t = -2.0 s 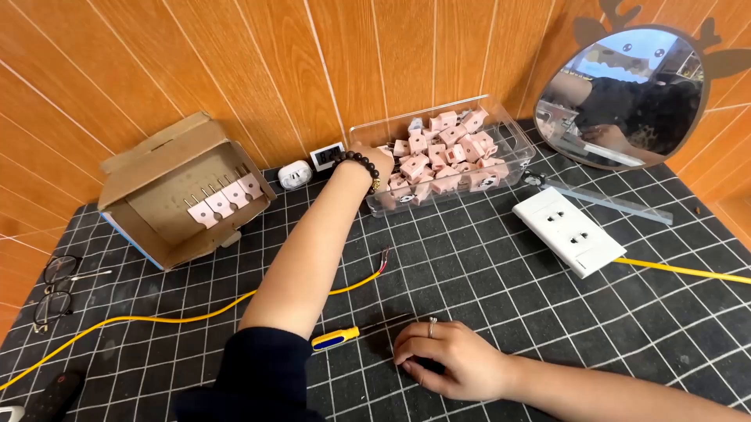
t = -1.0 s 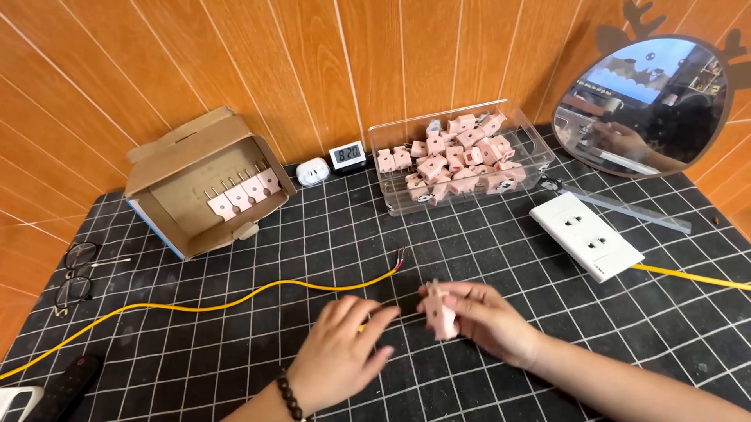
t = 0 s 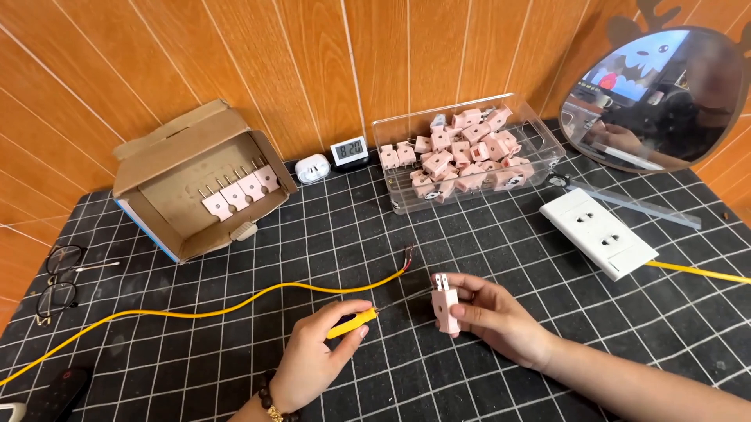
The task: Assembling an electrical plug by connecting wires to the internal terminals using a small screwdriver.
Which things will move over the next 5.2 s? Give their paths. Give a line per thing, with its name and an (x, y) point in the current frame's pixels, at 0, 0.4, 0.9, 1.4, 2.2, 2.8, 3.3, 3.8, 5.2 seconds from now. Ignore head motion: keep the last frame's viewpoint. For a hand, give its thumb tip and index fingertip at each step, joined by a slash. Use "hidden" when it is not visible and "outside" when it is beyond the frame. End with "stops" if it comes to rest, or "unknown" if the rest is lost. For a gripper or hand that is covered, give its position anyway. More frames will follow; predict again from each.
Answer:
yellow and blue screwdriver: (366, 316) (370, 322) (369, 324) (368, 319) (372, 331) (368, 329) (363, 322) (369, 323) (370, 328)
pink plug body: (446, 308) (445, 302) (445, 299) (446, 303) (454, 293) (448, 289) (443, 297) stops
left hand: (366, 330)/(372, 306) (367, 334)/(376, 313) (363, 328)/(373, 318) (355, 324)/(368, 314) (363, 333)/(373, 326) (362, 330)/(373, 321) (358, 326)/(366, 313) (359, 327)/(370, 316) (361, 337)/(373, 319)
right hand: (456, 312)/(436, 281) (457, 300)/(432, 283) (458, 296)/(433, 279) (453, 307)/(430, 282) (449, 302)/(438, 299) (461, 283)/(429, 281) (452, 298)/(426, 287) (450, 303)/(428, 290) (453, 302)/(436, 286)

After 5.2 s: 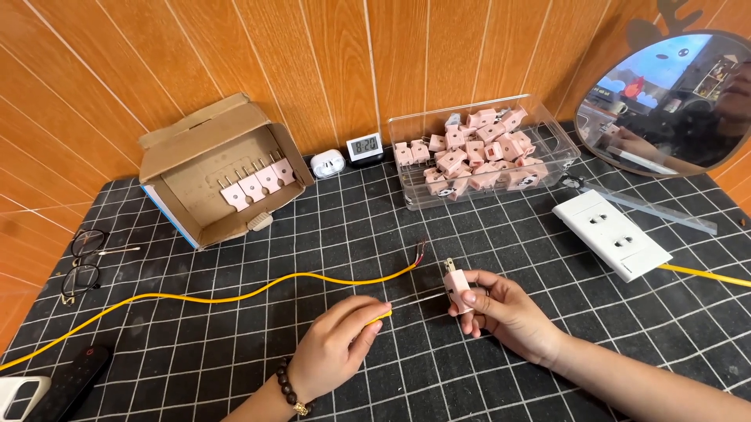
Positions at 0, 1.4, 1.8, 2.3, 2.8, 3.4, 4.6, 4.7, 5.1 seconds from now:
right hand: (465, 295)/(448, 279) (467, 300)/(455, 289) (466, 296)/(456, 288) (464, 303)/(453, 291) (464, 298)/(452, 285) (464, 298)/(453, 282) (463, 299)/(450, 278) (463, 299)/(450, 276) (482, 283)/(446, 275)

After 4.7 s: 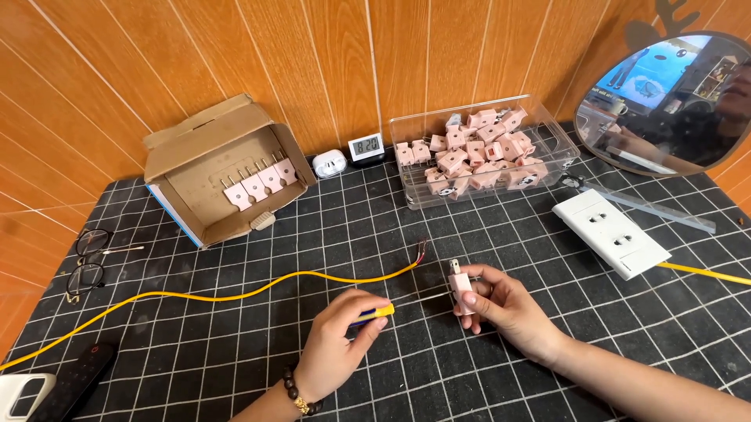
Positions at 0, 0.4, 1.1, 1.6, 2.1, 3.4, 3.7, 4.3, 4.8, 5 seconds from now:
yellow and blue screwdriver: (383, 312) (377, 311) (386, 323) (386, 320) (391, 318) (392, 335) (386, 321) (399, 334) stops
pink plug body: (462, 292) (469, 282) (467, 295) (458, 294) (459, 292) (471, 312) (469, 301) (482, 307) (473, 310) (473, 306)
left hand: (384, 320)/(388, 303) (379, 319)/(381, 302) (386, 334)/(387, 315) (387, 328)/(387, 311) (386, 326)/(390, 313) (389, 322)/(404, 348) (389, 333)/(394, 309) (400, 348)/(402, 320) (401, 338)/(405, 322) (400, 337)/(404, 321)
right hand: (465, 297)/(452, 274) (483, 281)/(448, 273) (463, 312)/(461, 290) (476, 292)/(447, 291) (473, 292)/(445, 285) (470, 343)/(460, 296) (471, 309)/(446, 284) (491, 293)/(455, 307) (474, 300)/(445, 301) (471, 297)/(445, 292)

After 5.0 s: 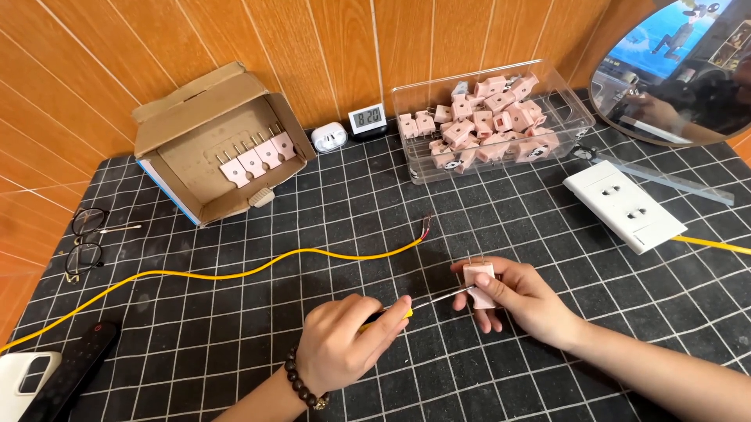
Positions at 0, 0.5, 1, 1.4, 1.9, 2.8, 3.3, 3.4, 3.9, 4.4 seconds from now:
yellow and blue screwdriver: (406, 313) (409, 315) (413, 334) (410, 331) (409, 316) (413, 317) (417, 340) (414, 338) (408, 312) (412, 333)
pink plug body: (480, 285) (480, 288) (500, 296) (516, 314) (492, 303) (494, 301) (503, 305) (502, 304) (498, 290) (508, 304)
left hand: (404, 317)/(409, 301) (406, 319)/(411, 302) (420, 346)/(428, 322) (415, 346)/(434, 331) (398, 322)/(412, 315) (396, 322)/(417, 312) (415, 350)/(424, 325) (418, 347)/(431, 328) (399, 321)/(413, 296) (395, 334)/(414, 323)
right hand: (478, 276)/(450, 271) (487, 272)/(461, 273) (495, 291)/(488, 309) (511, 325)/(492, 320) (487, 274)/(468, 303) (491, 277)/(471, 297) (496, 304)/(486, 317) (493, 306)/(483, 310) (493, 286)/(477, 295) (501, 302)/(486, 307)

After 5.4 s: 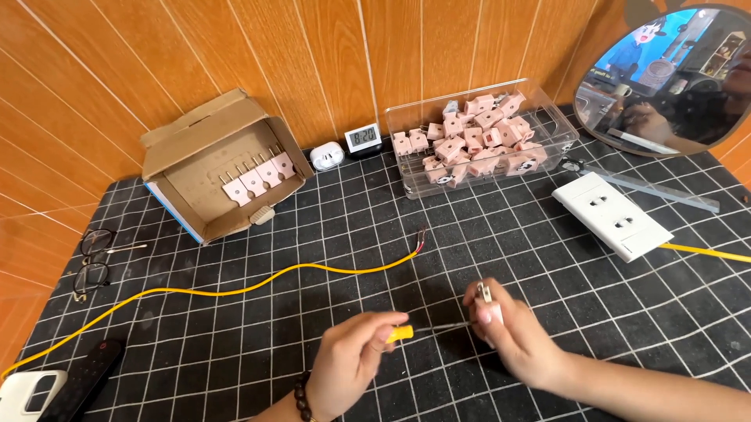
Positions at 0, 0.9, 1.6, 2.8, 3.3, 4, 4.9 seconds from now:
yellow and blue screwdriver: (401, 333) (402, 323) (401, 323) (403, 325) (404, 323) (403, 321) (399, 308)
pink plug body: (489, 311) (486, 297) (486, 299) (481, 304) (485, 299) (484, 298) (479, 281)
left hand: (386, 332)/(402, 319) (400, 332)/(403, 297) (406, 336)/(410, 309) (396, 321)/(408, 321) (406, 330)/(413, 306) (409, 330)/(411, 310) (396, 315)/(405, 301)
right hand: (483, 312)/(465, 312) (480, 290)/(465, 299) (478, 290)/(462, 300) (466, 298)/(460, 308) (474, 287)/(462, 299) (473, 289)/(460, 300) (473, 271)/(454, 259)

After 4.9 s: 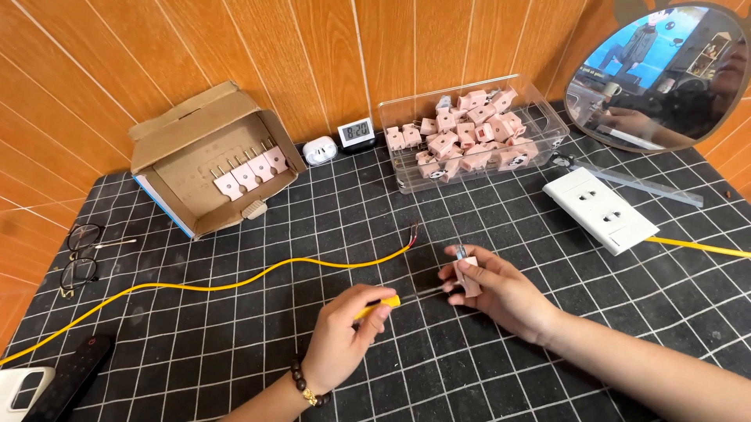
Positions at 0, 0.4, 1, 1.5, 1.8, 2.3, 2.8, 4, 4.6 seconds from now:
yellow and blue screwdriver: (388, 302) (398, 311) (407, 314) (408, 303) (415, 305) (399, 304) (392, 304) (371, 294) (377, 275)
pink plug body: (468, 275) (464, 279) (473, 278) (475, 268) (473, 271) (487, 255) (512, 219) (493, 236) (493, 236)
pink plug cover half: hidden hidden hidden (452, 291) (448, 293) (460, 263) (475, 246) (476, 210) (476, 210)
metal plug prong: hidden hidden hidden hidden hidden (434, 345) (434, 345) hidden (472, 253)
left hand: (385, 309)/(394, 295) (394, 318)/(403, 303) (399, 322)/(410, 308) (390, 319)/(403, 305) (401, 323)/(412, 308) (389, 313)/(401, 299) (383, 311)/(395, 298) (366, 301)/(376, 285) (371, 280)/(381, 269)
right hand: (462, 266)/(445, 254) (450, 283)/(446, 268) (455, 282)/(444, 269) (465, 265)/(450, 250) (461, 270)/(448, 258) (470, 266)/(455, 242) (500, 219)/(501, 187) (446, 331)/(438, 322) (477, 259)/(456, 246)

